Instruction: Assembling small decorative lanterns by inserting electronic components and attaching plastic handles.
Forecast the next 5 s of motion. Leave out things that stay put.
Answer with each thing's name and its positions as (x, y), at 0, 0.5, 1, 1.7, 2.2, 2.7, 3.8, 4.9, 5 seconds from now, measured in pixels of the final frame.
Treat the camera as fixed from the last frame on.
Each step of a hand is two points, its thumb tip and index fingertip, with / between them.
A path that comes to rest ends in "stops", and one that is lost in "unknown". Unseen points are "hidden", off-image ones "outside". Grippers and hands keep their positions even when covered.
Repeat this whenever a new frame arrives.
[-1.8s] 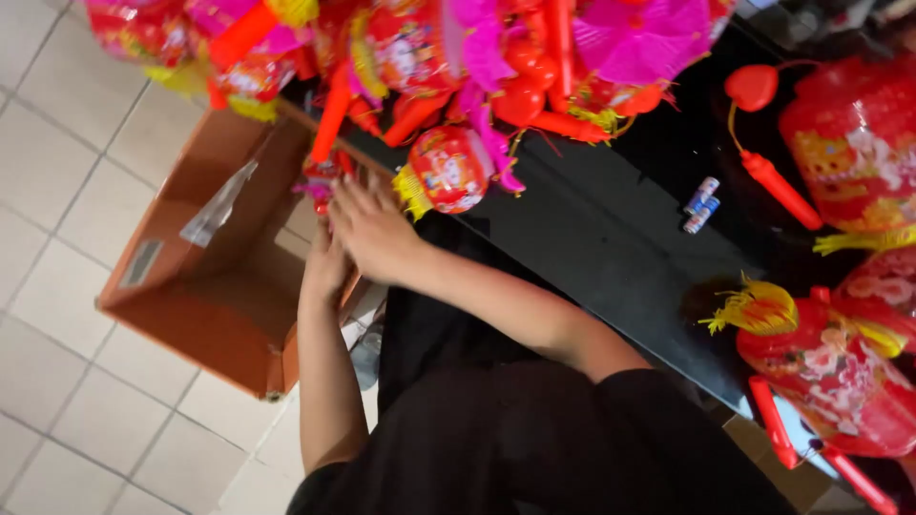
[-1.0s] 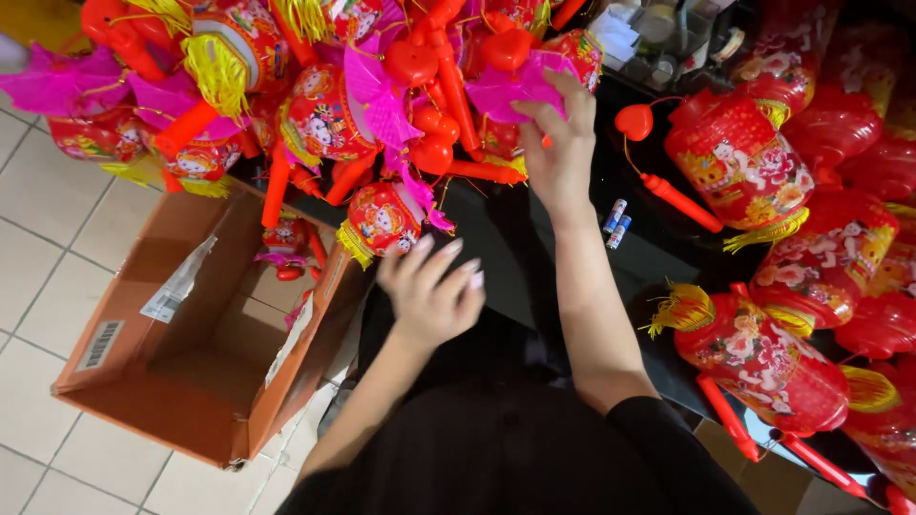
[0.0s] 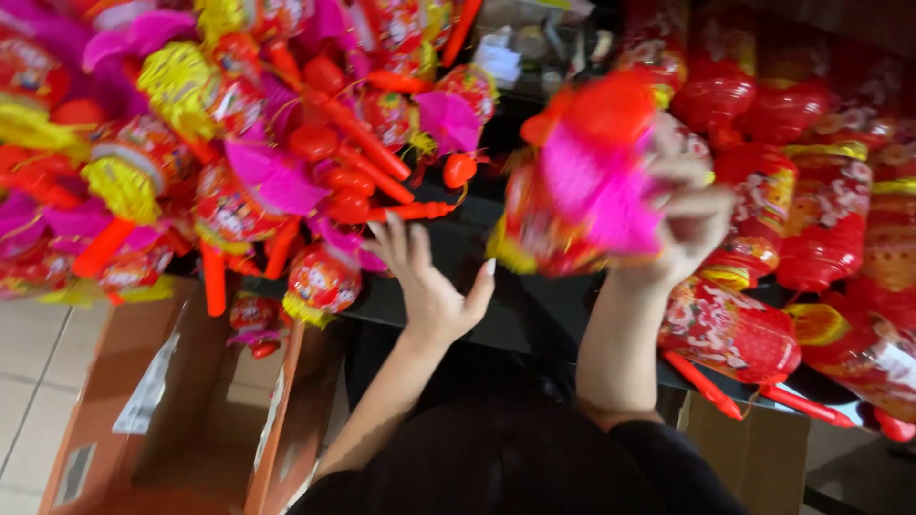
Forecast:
small red lantern with pink roof: (572, 200) (570, 268) (564, 252) (522, 203) (528, 193) (505, 185) (537, 270) (535, 201) (535, 201)
red plastic lantern handle: (406, 222) (456, 276) (516, 236) (465, 191) (472, 204) (451, 197) (499, 224) (483, 220) (483, 219)
left hand: (492, 265)/(416, 224) (473, 275)/(471, 256) (568, 303)/(564, 201) (514, 217)/(485, 179) (537, 236)/(489, 193) (513, 217)/(467, 179) (506, 274)/(514, 233) (529, 246)/(496, 213) (529, 243)/(500, 212)
right hand: (643, 202)/(657, 215) (602, 266)/(613, 277) (575, 241)/(593, 245) (583, 218)/(583, 203) (541, 226)/(550, 224) (519, 245)/(523, 254) (564, 239)/(563, 215) (504, 246)/(528, 204) (502, 250)/(519, 219)

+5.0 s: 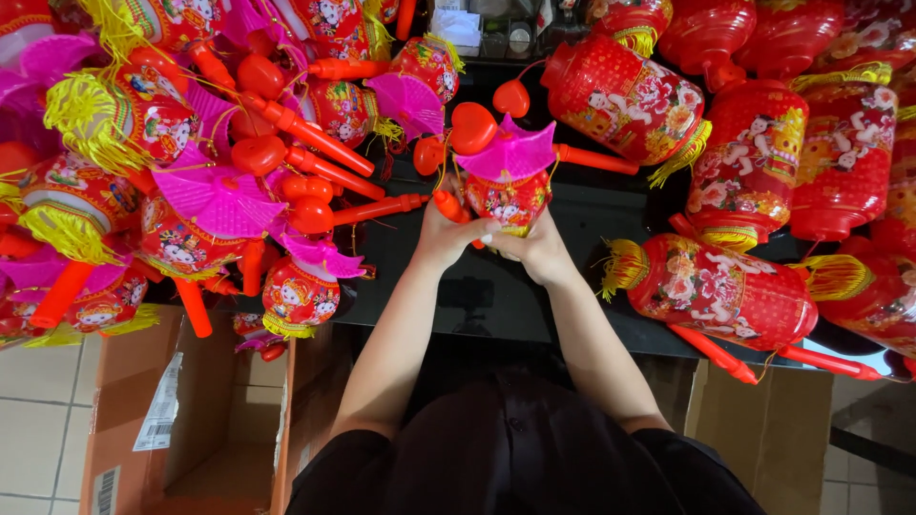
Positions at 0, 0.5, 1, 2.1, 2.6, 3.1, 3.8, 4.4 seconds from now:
small red lantern with pink roof: (507, 183) (485, 162) (456, 153) (471, 160) (458, 154) (469, 175) (471, 171) (511, 266)
red plastic lantern handle: (452, 210) (452, 211) (434, 205) (443, 211) (438, 208) (458, 231) (563, 190) (624, 178)
left hand: (505, 231)/(470, 201) (486, 187)/(466, 163) (448, 169)/(438, 149) (469, 185)/(439, 153) (454, 174)/(433, 150) (475, 214)/(431, 182) (448, 280)/(486, 239) (476, 309)/(499, 236)
right hand: (480, 237)/(496, 202) (486, 225)/(507, 252) (506, 241)/(503, 261) (493, 228)/(478, 235) (494, 240)/(485, 266) (471, 241)/(474, 229) (557, 220)/(574, 191) (611, 211)/(613, 178)

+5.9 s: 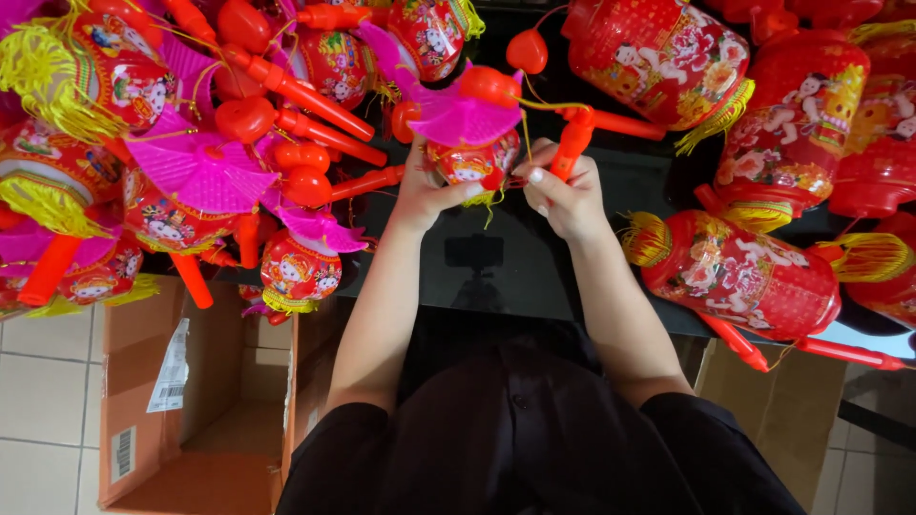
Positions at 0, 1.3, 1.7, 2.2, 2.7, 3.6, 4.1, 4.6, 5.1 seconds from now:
small red lantern with pink roof: (469, 140) (469, 135) (473, 134) (482, 138) (478, 133) (477, 133) (489, 137) (553, 97) (508, 124)
red plastic lantern handle: (571, 146) (550, 137) (553, 134) (547, 141) (552, 133) (543, 132) (553, 126) (596, 127) (562, 128)
left hand: (487, 192)/(453, 121) (460, 162)/(463, 126) (462, 160)/(472, 130) (484, 175)/(472, 125) (478, 169)/(469, 125) (477, 171)/(466, 120) (525, 220)/(493, 129) (508, 194)/(528, 195) (496, 182)/(495, 172)
right hand: (529, 171)/(529, 166) (518, 176)/(519, 173) (516, 180)/(520, 169) (506, 184)/(524, 180) (538, 163)/(530, 157) (506, 177)/(526, 107) (516, 176)/(520, 138) (572, 146)/(564, 133) (541, 154)/(534, 142)

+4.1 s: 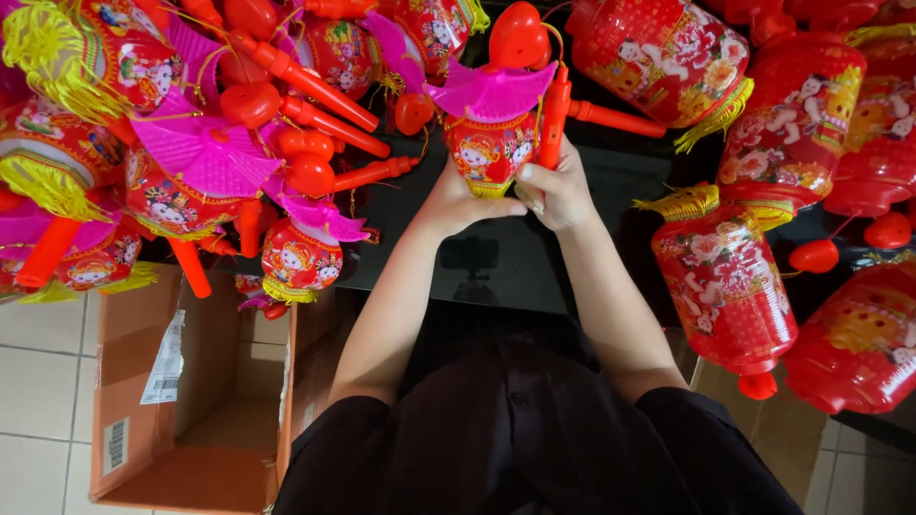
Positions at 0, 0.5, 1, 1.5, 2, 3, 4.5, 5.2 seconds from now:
small red lantern with pink roof: (491, 132) (561, 91) (516, 117) (531, 99) (533, 137) (517, 135) (477, 180) (404, 187)
red plastic lantern handle: (554, 122) (596, 122) (564, 123) (573, 118) (568, 140) (558, 134) (687, 143) (559, 139)
left hand: (525, 215)/(495, 123) (509, 189)/(528, 190) (497, 176)/(496, 166) (510, 177)/(433, 99) (527, 182)/(484, 101) (532, 188)/(479, 106) (492, 216)/(436, 150) (543, 233)/(544, 211)
right hand: (517, 171)/(521, 133) (572, 141)/(565, 128) (542, 149)/(535, 137) (549, 137)/(545, 118) (554, 163)/(531, 145) (549, 157)/(526, 139) (677, 170)/(632, 188) (576, 130)/(537, 125)

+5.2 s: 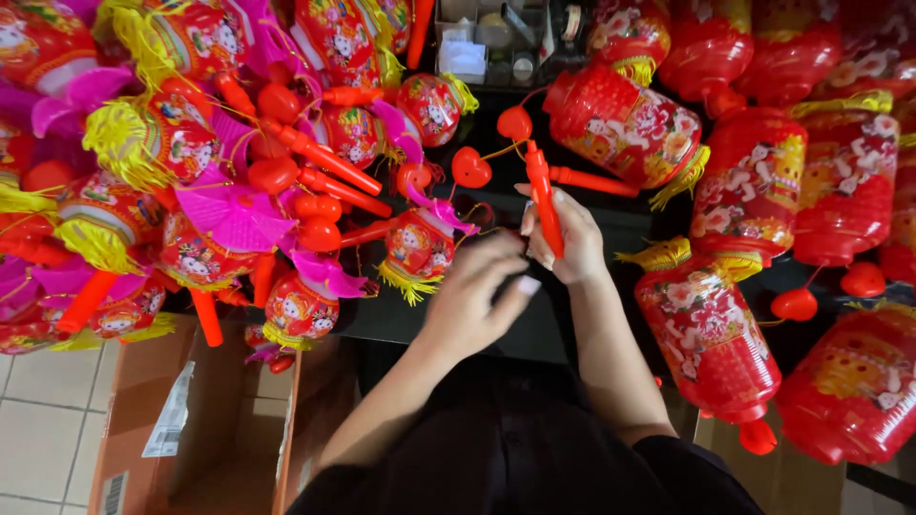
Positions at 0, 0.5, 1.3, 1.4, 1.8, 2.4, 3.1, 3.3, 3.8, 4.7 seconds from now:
red plastic lantern handle: (544, 200) (546, 215) (545, 211) (552, 213) (552, 211) (551, 218) (550, 213) stops
left hand: (530, 282)/(530, 262) (539, 203)/(544, 170) (517, 193)/(532, 178) (520, 193)/(534, 179) (514, 188)/(528, 176) (515, 191)/(530, 182) (512, 186)/(526, 178) stops
right hand: (558, 193)/(525, 189) (542, 226)/(550, 194) (583, 218)/(576, 255) (586, 220)/(578, 251) (573, 227)/(583, 229) (575, 234)/(572, 258) (575, 228)/(575, 244) (568, 230)/(571, 235) (562, 232)/(565, 245) (564, 226)/(574, 222)

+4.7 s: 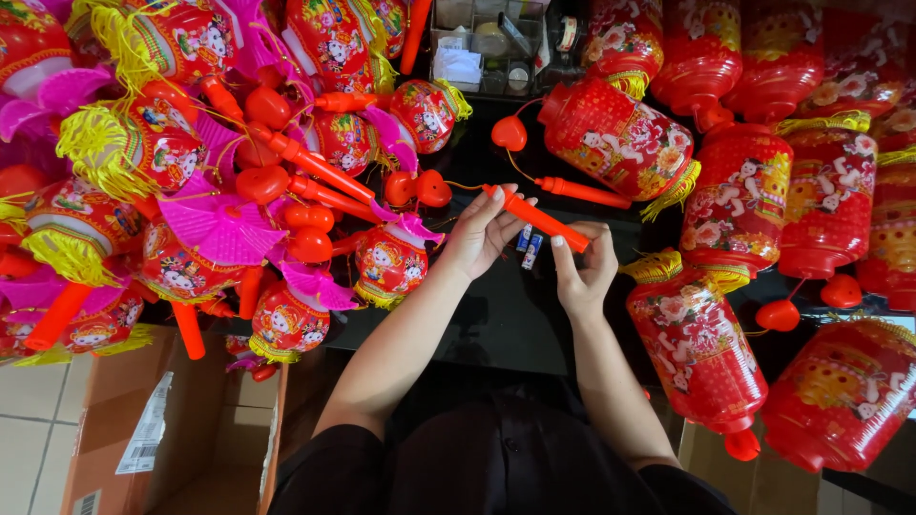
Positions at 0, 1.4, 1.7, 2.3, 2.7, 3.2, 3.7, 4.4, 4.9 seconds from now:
red plastic lantern handle: (540, 219) (502, 198) (513, 208) (521, 223) (521, 220) (524, 223) (528, 228) (519, 222) (513, 217)
blue and white battery: (524, 237) (524, 237) (528, 222) (561, 205) (564, 195) (590, 204) (564, 212) hidden hidden
blue and white battery: (531, 252) (531, 252) (531, 252) (531, 252) (531, 252) (531, 252) (531, 252) (561, 212) hidden
left hand: (501, 192)/(513, 183) (498, 186)/(491, 192) (506, 193)/(504, 202) (522, 213)/(511, 218) (519, 211)/(508, 215) (521, 213)/(510, 218) (527, 222)/(514, 221) (515, 212)/(506, 216) (510, 206)/(506, 211)
right hand: (558, 235)/(568, 231) (519, 251)/(547, 233) (526, 233)/(537, 225) (585, 211)/(584, 192) (583, 213)/(586, 205) (583, 218)/(608, 174) (556, 221)/(578, 203) (558, 229)/(562, 222) (505, 208)/(527, 154)

